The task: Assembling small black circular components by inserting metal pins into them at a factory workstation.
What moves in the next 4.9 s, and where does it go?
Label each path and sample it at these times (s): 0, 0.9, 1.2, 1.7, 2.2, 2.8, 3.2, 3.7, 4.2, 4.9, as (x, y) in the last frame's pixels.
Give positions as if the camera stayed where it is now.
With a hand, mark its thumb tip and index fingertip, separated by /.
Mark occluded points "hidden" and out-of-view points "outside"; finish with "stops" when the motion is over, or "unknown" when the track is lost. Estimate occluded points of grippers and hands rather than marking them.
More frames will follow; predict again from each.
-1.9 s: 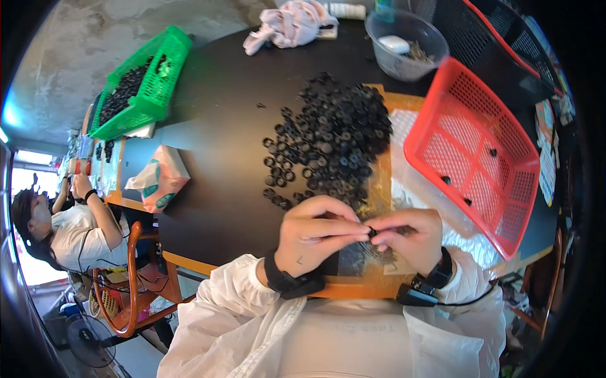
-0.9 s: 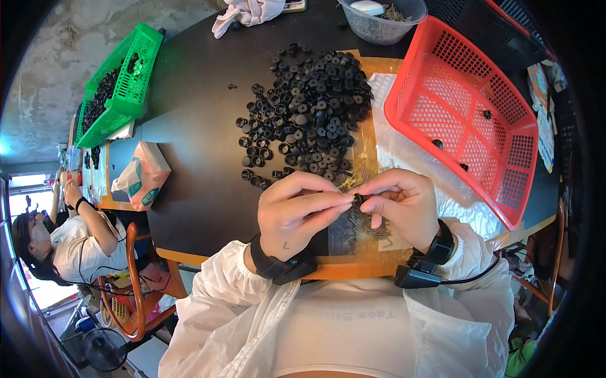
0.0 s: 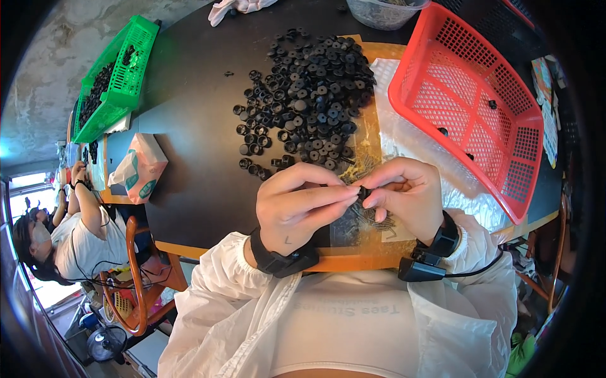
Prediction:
black round plastic cap: (364, 193) hidden hidden (363, 181) (356, 185) (357, 186) (360, 187) (364, 195) (361, 197) (359, 210)
black plastic ring: hidden (268, 176) (268, 176) (328, 188) (347, 185) (347, 186) (351, 187) (355, 194) (353, 196) (354, 211)
left hand: (344, 200)/(353, 186) (264, 193)/(256, 169) (271, 200)/(256, 187) (319, 200)/(334, 171) (342, 199)/(342, 172) (346, 200)/(340, 174) (349, 203)/(346, 174) (351, 205)/(353, 177) (351, 208)/(347, 182) (352, 222)/(354, 195)
right hand: (363, 197)/(361, 183) (373, 189)/(373, 170) (370, 189)/(369, 171) (363, 192)/(361, 170) (359, 197)/(360, 176) (360, 196)/(360, 176) (362, 197)/(361, 176) (360, 212)/(367, 186) (367, 213)/(360, 187) (364, 225)/(345, 200)

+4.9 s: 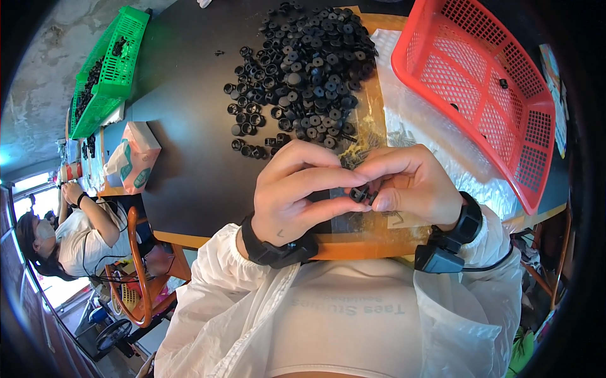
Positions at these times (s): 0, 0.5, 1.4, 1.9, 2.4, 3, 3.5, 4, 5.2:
black round plastic cap: (363, 194) (363, 203) (365, 204) (368, 210) (458, 76) (481, 102) stops
black plastic ring: (357, 195) (357, 204) (358, 207) hidden hidden hidden hidden hidden hidden
black round plastic cap: hidden hidden hidden hidden hidden hidden (361, 120) (352, 149) (352, 163)
thin metal pin: hidden hidden hidden hidden hidden hidden (351, 158) (338, 153) (346, 166)
left hand: (355, 207)/(357, 177) (355, 205)/(360, 189) (356, 208)/(359, 190) (348, 213)/(359, 197) (324, 161)/(330, 154) (347, 180)/(349, 168) (340, 167)/(343, 157) (332, 158)/(325, 149) (340, 174)/(334, 163)
right hand: (369, 210)/(347, 182) (366, 211)/(351, 190) (370, 209)/(352, 196) (372, 217)/(353, 204) (460, 107)/(472, 70) (372, 132)/(356, 110) (369, 132)/(364, 111) (359, 162)/(355, 139) (358, 171)/(345, 152)

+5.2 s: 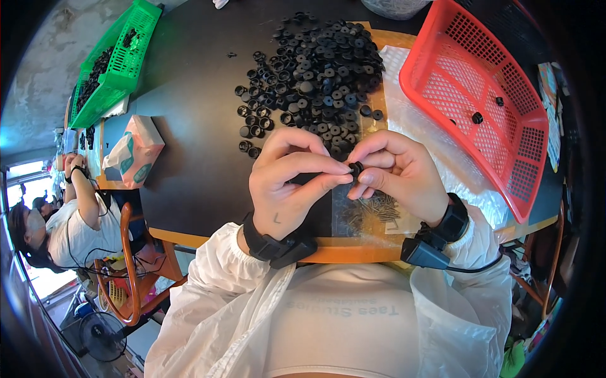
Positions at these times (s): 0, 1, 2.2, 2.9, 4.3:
black round plastic cap: (355, 170) (356, 168) (352, 164) (352, 168) (353, 186)
black plastic ring: hidden (303, 179) (343, 163) (344, 169) (347, 187)
left hand: (344, 180)/(339, 168) (298, 185)/(295, 177) (343, 176)/(344, 148) (344, 178)/(343, 154) (349, 193)/(357, 176)
right hand: (361, 178)/(349, 159) (359, 183)/(356, 159) (357, 172)/(359, 152) (357, 178)/(360, 158) (352, 201)/(344, 179)

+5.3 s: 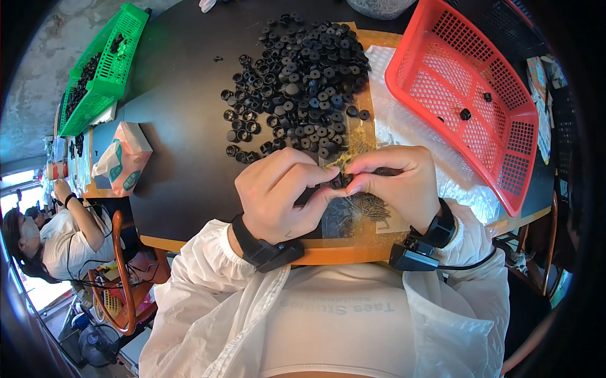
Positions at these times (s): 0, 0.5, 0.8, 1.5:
black round plastic cap: (342, 180) (343, 190) (346, 202) (376, 163)
black plastic ring: (336, 181) (337, 191) (341, 203) hidden
left hand: (332, 186)/(327, 175) (343, 198)/(338, 179) (345, 204)/(346, 187) (337, 202)/(335, 187)
right hand: (349, 187)/(348, 171) (344, 198)/(341, 169) (344, 221)/(340, 190) (378, 174)/(377, 148)

